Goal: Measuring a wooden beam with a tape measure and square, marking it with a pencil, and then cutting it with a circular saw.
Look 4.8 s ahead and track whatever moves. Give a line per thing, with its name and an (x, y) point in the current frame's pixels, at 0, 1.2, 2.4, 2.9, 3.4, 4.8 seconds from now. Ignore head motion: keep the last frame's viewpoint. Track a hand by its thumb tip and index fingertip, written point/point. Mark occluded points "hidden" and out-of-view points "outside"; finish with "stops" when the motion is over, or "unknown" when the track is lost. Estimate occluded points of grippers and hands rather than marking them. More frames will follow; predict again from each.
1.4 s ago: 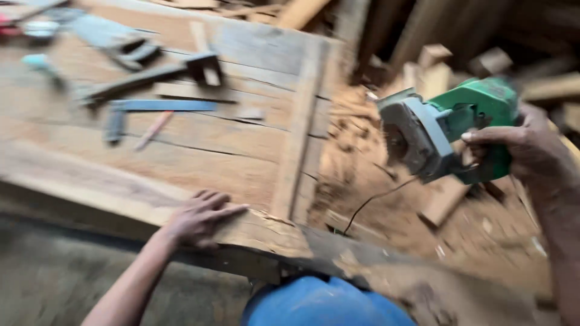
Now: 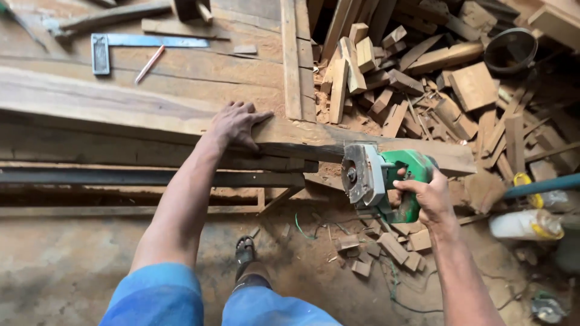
green circular saw: (385, 183) (381, 166) (386, 111) (401, 131) (423, 160) (390, 156)
long wooden beam: (217, 125) (201, 121) (161, 125) (146, 95) (171, 95) (186, 118)
left hand: (258, 156)/(272, 110) (263, 156)/(275, 112) (257, 160)/(277, 121) (267, 119)/(270, 99) (191, 110)/(207, 75) (152, 136)/(141, 97)
right hand: (399, 183)/(403, 170) (393, 158)/(402, 148) (401, 99)/(407, 93) unknown

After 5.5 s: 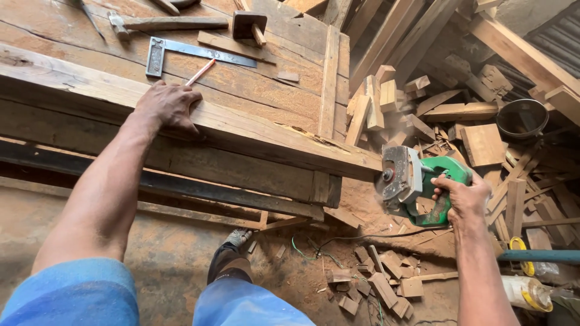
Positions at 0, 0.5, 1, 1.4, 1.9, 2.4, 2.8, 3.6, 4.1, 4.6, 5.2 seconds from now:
green circular saw: (420, 187) (417, 198) (374, 208) (307, 183) (304, 224) (289, 220) (302, 229) (329, 256) (317, 246) (311, 250) (298, 186)
long wooden beam: (222, 129) (209, 120) (213, 123) (182, 124) (161, 132) (169, 136) (175, 142) (201, 152) (199, 149) (199, 145) (189, 123)
left hand: (198, 140)/(198, 102) (200, 140)/(196, 104) (204, 139)/(199, 104) (162, 144)/(181, 94) (130, 133)/(136, 121) (135, 127)/(146, 115) (145, 134)/(153, 124) (145, 148)/(159, 136) (147, 145)/(158, 135) (148, 139)/(155, 130) (176, 130)/(174, 108)
right hand: (435, 179)/(448, 162) (435, 192)/(445, 181) (392, 204)/(405, 180) (321, 180)/(336, 157) (321, 227)/(343, 197) (305, 219)/(329, 190) (318, 232)/(339, 201) (345, 266)/(369, 241) (331, 250)/(353, 225) (325, 252)/(347, 226) (314, 181)/(332, 161)

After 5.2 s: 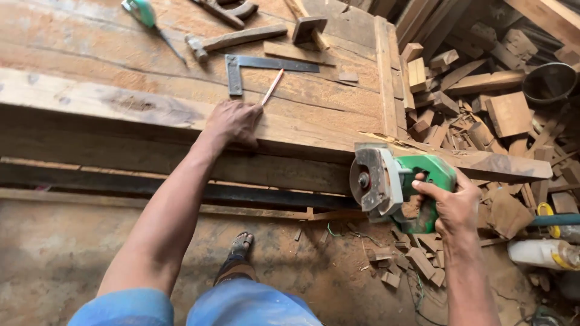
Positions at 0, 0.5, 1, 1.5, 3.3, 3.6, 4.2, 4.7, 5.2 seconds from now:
green circular saw: (399, 187) (397, 176) (396, 166) (395, 149) hidden (527, 252) (487, 202) (480, 187) (471, 170)
long wooden beam: (267, 131) (249, 120) (242, 112) (238, 114) (316, 155) (343, 160) (361, 147) (348, 144) (343, 147)
left hand: (255, 139)/(252, 118) (259, 138)/(256, 112) (262, 121)/(256, 109) (256, 123)/(256, 112) (272, 171)/(292, 137) (318, 169)/(341, 141) (358, 170)/(366, 122) stops
right hand: (420, 183)/(431, 163) (413, 167)/(423, 148) (411, 157)/(423, 139) (408, 138)/(420, 122) unknown

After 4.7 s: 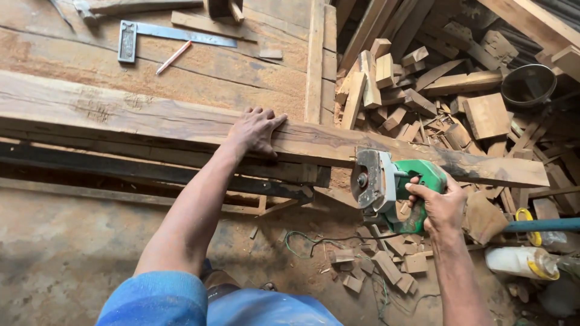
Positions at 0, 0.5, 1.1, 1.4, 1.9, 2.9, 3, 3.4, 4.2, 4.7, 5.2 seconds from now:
green circular saw: (396, 188) (391, 169) (392, 149) (384, 119) (460, 137) (464, 280) (457, 267) (465, 223) (471, 161) (470, 148) (464, 144)
long wooden beam: (263, 134) (255, 137) (262, 137) (243, 132) (213, 116) (275, 140) (273, 135) (269, 117) (280, 118) (280, 114) (273, 115)
left hand: (272, 159)/(285, 113) (271, 160)/(283, 113) (269, 162)/(282, 113) (267, 162)/(280, 113) (272, 138)/(285, 108) (258, 151)/(257, 124) (260, 144)/(262, 111) (265, 147)/(269, 94) (230, 133)/(231, 85) (228, 133)/(228, 82) (232, 134)/(231, 86)
right hand: (410, 184)/(422, 164) (404, 162)/(417, 144) (401, 139)/(413, 123) (399, 107)/(407, 100) (480, 142)/(485, 139) (488, 282)/(498, 269) (485, 271)/(493, 257) (487, 222)/(498, 206) (486, 156)/(492, 137) (484, 142)/(490, 124) (476, 139)/(483, 122)

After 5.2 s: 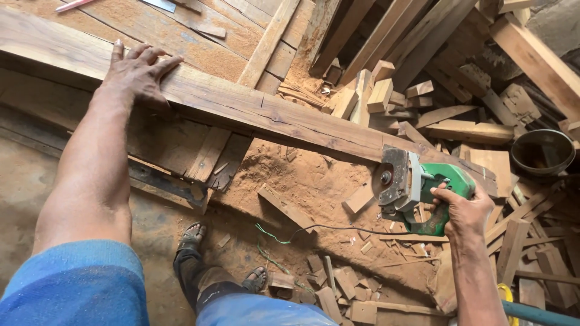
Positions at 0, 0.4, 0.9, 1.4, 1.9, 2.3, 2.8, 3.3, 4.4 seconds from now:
green circular saw: (423, 190) (423, 182) (423, 177) (424, 173) (422, 167) (426, 159) (434, 166) (429, 235) (302, 172)
long wooden beam: (227, 101) (225, 104) (222, 104) (219, 102) (217, 103) (222, 96) (197, 87) (187, 105) (137, 79)
left hand: (172, 109)/(182, 55) (174, 109)/(182, 59) (174, 111)/(182, 60) (176, 112)/(183, 61) (177, 113)/(184, 63) (185, 108)/(190, 59) (191, 110)/(196, 61) (200, 143)/(206, 81) (173, 115)/(197, 71)
right hand: (436, 188)/(451, 171) (439, 178)/(450, 166) (439, 173)/(452, 158) (438, 171)/(452, 152) (436, 167)/(453, 148) (439, 157)/(457, 140) (449, 159)/(461, 148) (449, 232)/(466, 219) (314, 165)/(328, 149)

